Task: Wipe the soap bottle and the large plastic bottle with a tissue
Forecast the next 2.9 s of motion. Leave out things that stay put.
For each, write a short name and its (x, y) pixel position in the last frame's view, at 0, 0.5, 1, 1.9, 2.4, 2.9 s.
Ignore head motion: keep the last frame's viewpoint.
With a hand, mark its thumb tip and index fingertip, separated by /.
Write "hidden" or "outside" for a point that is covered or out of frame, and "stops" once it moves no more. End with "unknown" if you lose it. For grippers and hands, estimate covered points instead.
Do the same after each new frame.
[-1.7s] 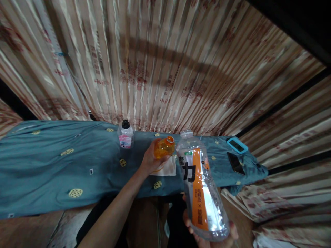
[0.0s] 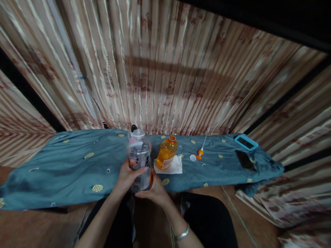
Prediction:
large clear plastic bottle: (140, 163) (137, 156) stops
orange pump head with tube: (200, 154) (200, 154) (200, 154) (200, 153) (216, 151) (267, 167)
left hand: (147, 167)/(140, 158) (144, 165)/(137, 156) (135, 168)/(122, 155) (167, 165)/(158, 148) (172, 161)/(156, 145) (170, 159)/(161, 147)
right hand: (135, 196)/(143, 168) (135, 166)/(138, 160) (145, 188)/(153, 167) (198, 157)/(198, 151) (212, 153)/(211, 145) (261, 173)/(258, 156)

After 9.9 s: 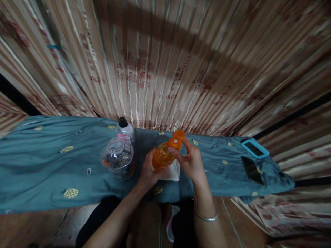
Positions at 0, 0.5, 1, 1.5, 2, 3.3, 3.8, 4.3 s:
white tissue: (172, 173) (172, 173) (172, 173) (172, 173) (172, 173) (179, 174) (168, 183) (170, 180)
right hand: (170, 148)/(171, 138) (170, 147)/(172, 139) (170, 147)/(172, 139) (170, 147)/(170, 139) (170, 148)/(173, 138) (179, 163)/(181, 168) (176, 169)/(176, 169) (166, 172)/(166, 173)

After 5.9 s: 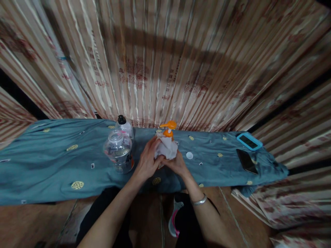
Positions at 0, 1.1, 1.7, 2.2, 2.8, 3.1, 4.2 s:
orange soap bottle: hidden (165, 154) (166, 148) (173, 140) (168, 150) (162, 150) (168, 155)
orange pump head with tube: hidden (170, 129) (171, 129) (194, 109) (182, 113) (161, 124) (178, 135)
white tissue: (166, 147) (168, 139) (153, 149) (164, 168) (152, 149) (151, 150) (169, 131)
left hand: (164, 155)/(162, 139) (174, 142)/(169, 134) (156, 147)/(159, 147) (154, 147)/(165, 147) (159, 146)/(161, 148) (153, 142)/(157, 141) (172, 130)/(173, 135)

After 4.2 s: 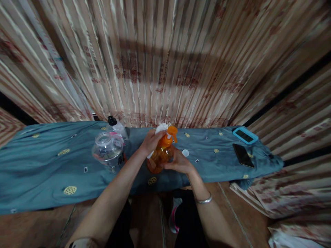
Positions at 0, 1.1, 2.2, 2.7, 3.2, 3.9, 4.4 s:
orange soap bottle: (161, 155) (164, 149) (161, 156) (154, 157) (157, 157) (158, 146) (161, 152)
orange pump head with tube: (171, 134) (170, 120) (167, 117) (153, 119) (157, 118) (162, 123) (168, 133)
white tissue: (160, 130) (152, 161) (149, 174) (146, 155) hidden hidden (165, 141)
left hand: (164, 129)/(166, 134) (154, 149)/(159, 150) (155, 147)/(161, 147) (147, 134)/(157, 137) unknown
right hand: (160, 164)/(160, 147) (164, 148)/(168, 140) (161, 152)/(162, 141) (154, 149)/(157, 135) (154, 144)/(157, 138) (159, 145)/(163, 136) (174, 139)/(171, 137)

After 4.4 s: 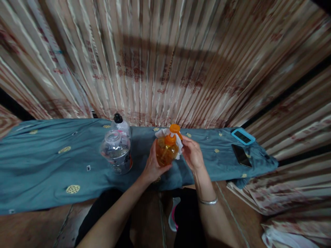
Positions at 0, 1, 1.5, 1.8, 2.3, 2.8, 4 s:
orange soap bottle: (166, 151) (166, 149) (168, 145) (169, 147) (167, 149) (168, 149) (169, 145)
orange pump head with tube: (174, 132) (174, 127) (177, 126) (179, 126) (179, 127) (179, 125) (177, 123)
white tissue: (172, 139) (176, 156) (180, 145) (177, 145) (171, 145) (167, 160) (159, 168)
left hand: (172, 165)/(156, 139) (172, 162)/(157, 138) (170, 163)/(156, 142) (165, 167)/(157, 143) (161, 160)/(160, 143) (163, 159)/(159, 143) (154, 157)/(155, 157)
right hand: (181, 138)/(178, 136) (180, 149)/(172, 146) (168, 150)/(176, 142) unknown

